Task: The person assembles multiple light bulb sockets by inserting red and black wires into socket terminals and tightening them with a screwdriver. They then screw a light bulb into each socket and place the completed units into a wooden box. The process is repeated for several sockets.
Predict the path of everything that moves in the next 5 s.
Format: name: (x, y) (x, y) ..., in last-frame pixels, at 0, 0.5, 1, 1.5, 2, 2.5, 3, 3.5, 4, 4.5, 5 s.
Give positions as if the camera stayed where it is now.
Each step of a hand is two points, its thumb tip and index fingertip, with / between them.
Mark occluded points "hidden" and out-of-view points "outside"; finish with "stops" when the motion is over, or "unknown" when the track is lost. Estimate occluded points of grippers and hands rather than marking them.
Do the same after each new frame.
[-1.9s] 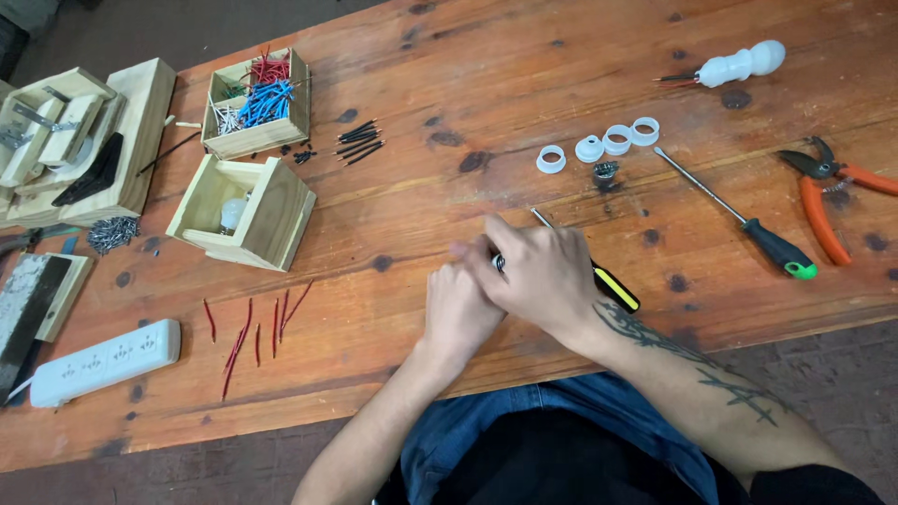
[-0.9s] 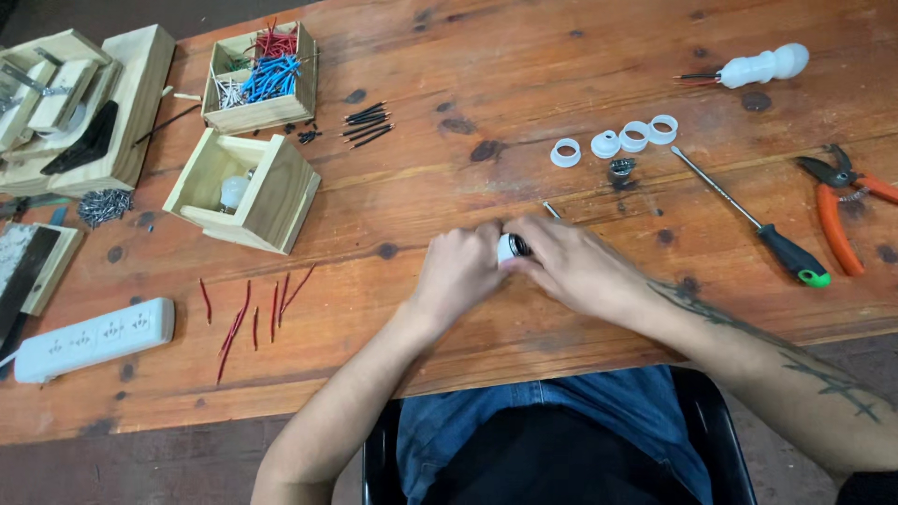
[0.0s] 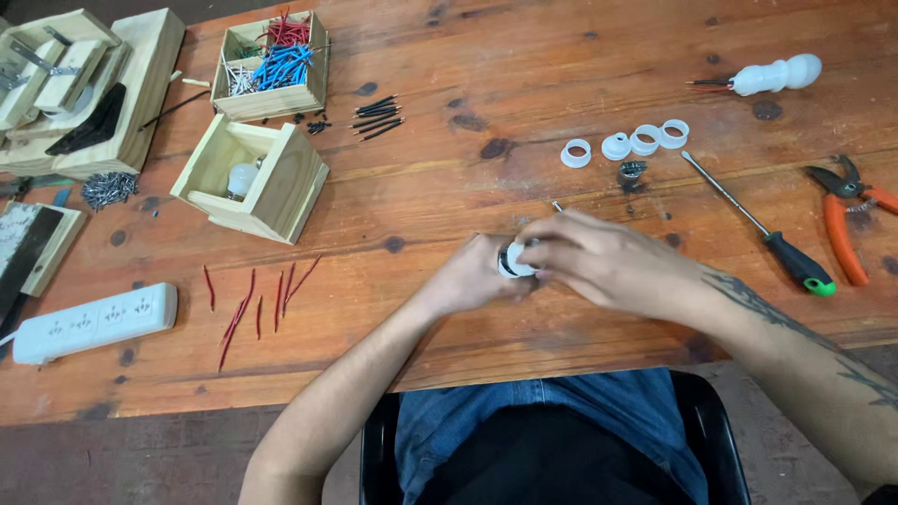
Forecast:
white plastic socket ring: (521, 260) (541, 153) (547, 155) stops
white domed socket cap: (505, 267) (492, 251) (492, 245) (489, 229) (513, 173) (523, 160) stops
metal socket core: (507, 260) (498, 237) (499, 234) (647, 133) (721, 229) (676, 216) (517, 239) (503, 240) stops
short black wire: hidden hidden hidden (596, 150) (675, 230) (640, 210) (480, 213) (490, 201) stops
short red wire: hidden hidden hidden (575, 168) (645, 242) (627, 216) (474, 216) (482, 197) (484, 198) stops
yellow and black screwdriver: (557, 206) (557, 206) (557, 206) (557, 206) (557, 206) (557, 206) (557, 206) (607, 273) (593, 280) stops
left hand: (536, 284)/(525, 279) (534, 264)/(523, 254) (531, 256)/(521, 249) (524, 237)/(488, 219) (533, 181)/(502, 153) (540, 177)/(508, 153) (508, 220)/(528, 225) (497, 220)/(506, 219) (495, 225)/(502, 226) stops
right hand: (547, 272)/(512, 262) (545, 166)/(533, 110) (509, 199)/(501, 171) (630, 152)/(635, 111) (724, 232)/(729, 210) (678, 227)/(687, 199) (551, 261)/(578, 231) (607, 283)/(612, 274) (591, 287)/(597, 274) stops

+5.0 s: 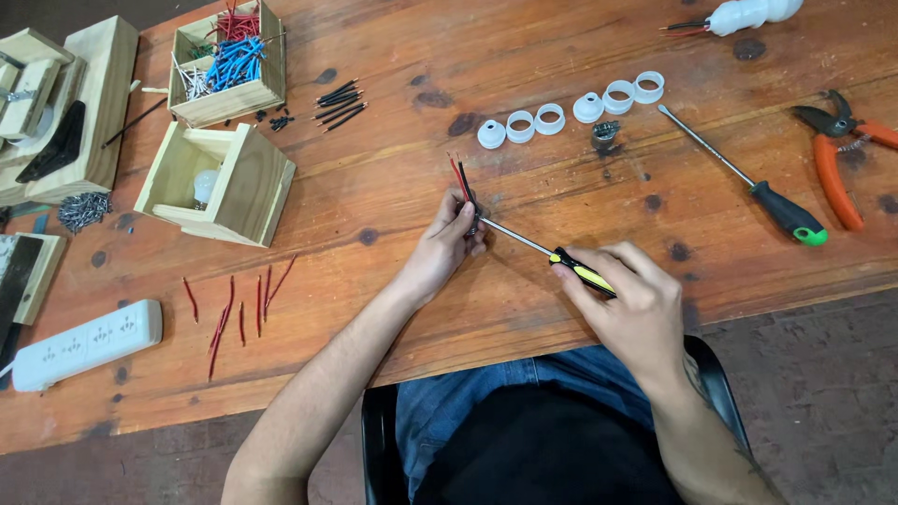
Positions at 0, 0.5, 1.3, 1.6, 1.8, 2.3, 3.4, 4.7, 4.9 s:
yellow and black screwdriver: (558, 257) (559, 257) (558, 267) (546, 257) (548, 247) (553, 246) (547, 251) (552, 257) (578, 242)
right hand: (560, 263)/(564, 253) (560, 264)/(564, 253) (577, 268)/(574, 287) (552, 266)/(554, 248) (574, 254)/(553, 238) (575, 261)/(569, 244) (568, 265)/(563, 232) (563, 267)/(567, 235) (594, 264)/(597, 236)

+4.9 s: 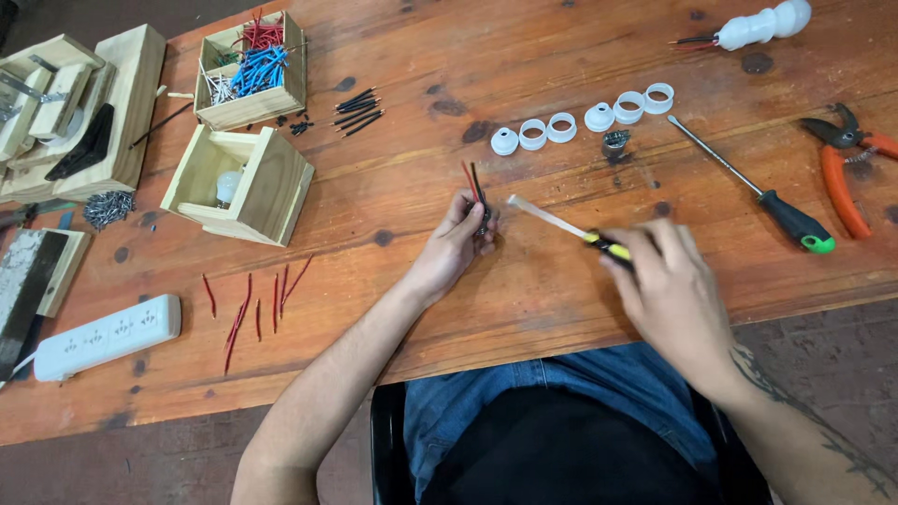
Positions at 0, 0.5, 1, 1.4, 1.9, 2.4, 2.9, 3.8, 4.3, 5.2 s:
metal socket core: (483, 220) (511, 245) (516, 253) (518, 256) (517, 251) (511, 254) (486, 234) (463, 219) (479, 224) (491, 222)
short black wire: (477, 182) (519, 210) (539, 220) (548, 228) (581, 218) (599, 203) (394, 97) hidden hidden hidden
short red wire: (470, 181) (514, 207) (527, 215) (524, 225) (522, 233) (509, 234) (488, 199) (449, 197) (492, 195) (508, 202)
yellow and black screwdriver: (592, 238) (641, 243) (641, 243) (641, 243) (641, 243) (641, 243) (625, 239) (605, 235) (566, 278) (559, 267)
left hand: (479, 205)/(485, 206) (508, 248)/(521, 235) (516, 257)/(532, 246) (522, 266)/(532, 243) (531, 264)/(532, 237) (521, 273)/(515, 243) (497, 252)/(485, 225) (488, 219)/(469, 199) (506, 236)/(501, 209) (513, 242)/(500, 201)
right hand: (605, 265)/(609, 238) (553, 244)/(549, 213) (528, 241)/(527, 232) (539, 238)/(535, 238) (570, 233)/(568, 228) (600, 223)/(596, 216) (409, 106)/(415, 106) (599, 256)/(641, 221) (579, 279)/(588, 271) (571, 275)/(576, 264)

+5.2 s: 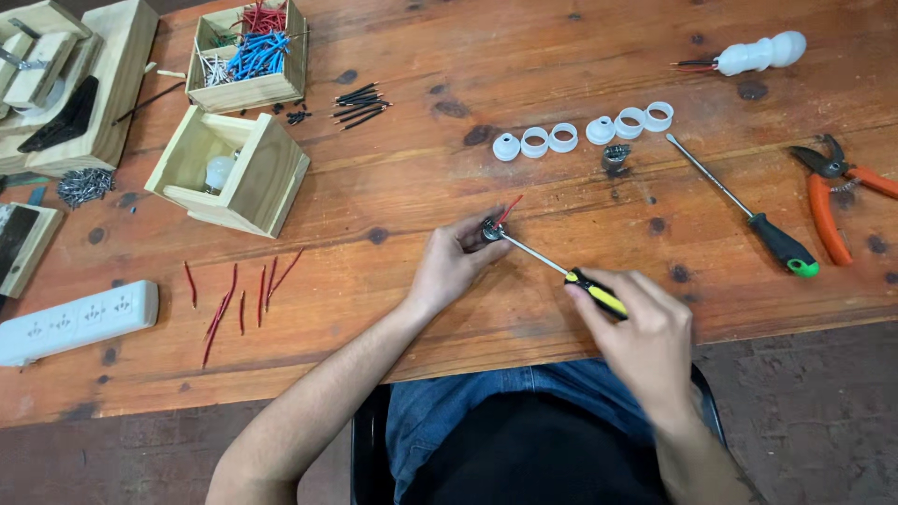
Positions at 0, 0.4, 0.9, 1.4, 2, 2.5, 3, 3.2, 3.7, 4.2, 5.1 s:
metal socket core: (491, 229) (495, 230) (496, 242) (501, 245) (501, 254) (500, 246) (500, 246) (498, 245) (502, 250) (509, 257) (514, 258)
short red wire: (509, 209) (511, 203) (506, 216) (511, 224) (509, 230) (505, 223) (508, 214) (501, 212) (509, 225) (517, 223) (524, 236)
yellow and black screwdriver: (575, 278) (583, 272) (586, 281) (601, 268) (603, 275) (602, 263) (603, 259) (598, 264) (601, 273) (617, 264) (644, 243)
left hand: (512, 250)/(501, 208) (510, 249)/(508, 212) (495, 238)/(509, 221) (501, 253)/(514, 232) (501, 264)/(509, 245) (501, 252)/(510, 240) (501, 253)/(510, 234) (497, 251)/(509, 232) (502, 259)/(513, 241) (505, 254)/(518, 242) (521, 276)/(523, 243)
right hand: (572, 286)/(578, 276) (590, 282)/(590, 267) (608, 286)/(603, 310) (606, 281)/(608, 244) (643, 267)/(607, 252) (609, 273)/(611, 249) (605, 265)/(613, 247) (632, 274)/(603, 258) (607, 275)/(604, 295) (636, 277)/(614, 262) (520, 246)/(522, 248)

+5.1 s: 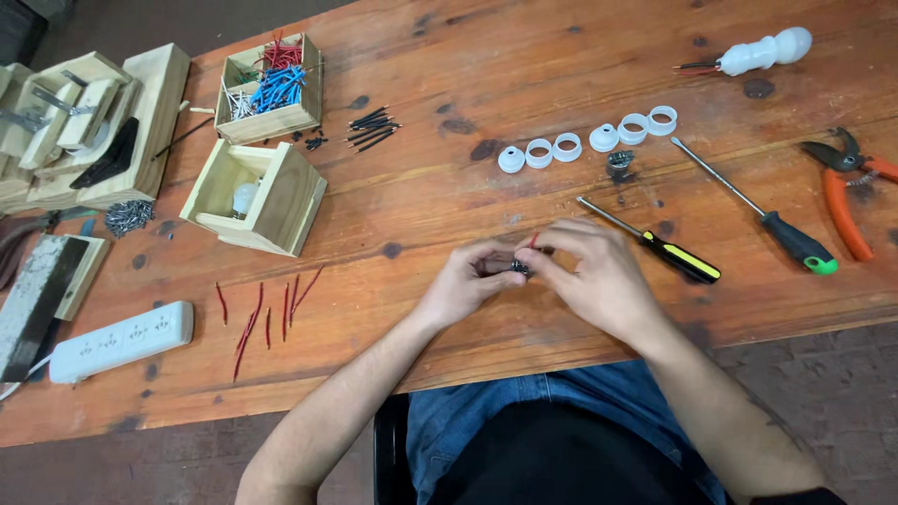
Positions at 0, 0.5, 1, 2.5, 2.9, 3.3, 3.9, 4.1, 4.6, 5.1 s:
metal socket core: (521, 265) (511, 189) (519, 183) stops
short red wire: (533, 243) (636, 225) (588, 232) hidden (302, 306) stops
white light bulb: (791, 45) (791, 45) (791, 45) (791, 45) (791, 45) (791, 45) (808, 29) (745, 74) (515, 182) (450, 236)
white socket with wires: (744, 58) (744, 58) (744, 58) (744, 58) (744, 58) (744, 58) (745, 34) (704, 84) (504, 220) (460, 268)
left hand: (527, 282)/(529, 250) (522, 197)/(513, 182) (527, 190)/(519, 166) (325, 286)/(321, 305) (475, 302)/(468, 305) (570, 282)/(551, 280) (706, 134)/(728, 38) (705, 111)/(705, 41) (546, 241)/(534, 234) (468, 299)/(474, 308)
right hand: (520, 253)/(523, 254) (626, 228)/(613, 237) (587, 239)/(581, 233) (629, 253)/(633, 255) (671, 271)/(688, 253) (809, 101)/(831, 34) (777, 51)/(792, 16) (715, 97)/(738, 62) (481, 187)/(494, 181) (456, 281)/(411, 262)

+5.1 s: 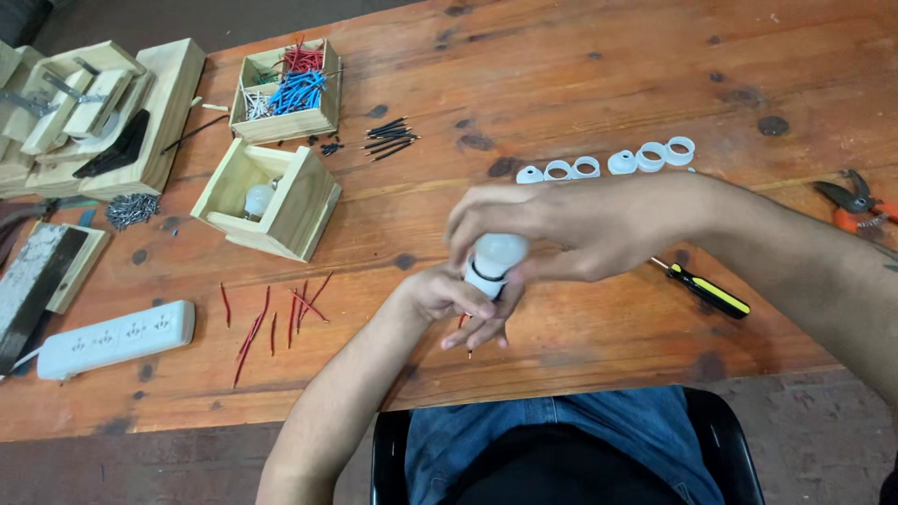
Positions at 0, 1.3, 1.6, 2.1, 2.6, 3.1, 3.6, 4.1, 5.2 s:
white light bulb: (500, 250) (435, 217) (369, 122) (247, 194) (252, 210) (253, 211) (258, 199) stops
white socket with wires: (484, 281) (444, 277) (446, 252) (499, 243) (526, 262) (512, 264) (483, 234) (516, 220) (495, 250)
left hand: (492, 313)/(496, 322) (425, 305)/(454, 322) (449, 267)/(469, 267) (514, 232)/(523, 212) (531, 237)/(545, 242) (520, 244)/(528, 261) (506, 238)/(496, 247) (516, 238)/(512, 224) (517, 282)/(535, 269)
right hand: (500, 295)/(455, 273) (449, 223)/(427, 236) (366, 154)/(362, 123) (257, 203)/(259, 185) (275, 220)/(269, 202) (265, 228)/(283, 211) (209, 178)/(235, 162) (485, 172)/(513, 158) (486, 240)/(517, 234)

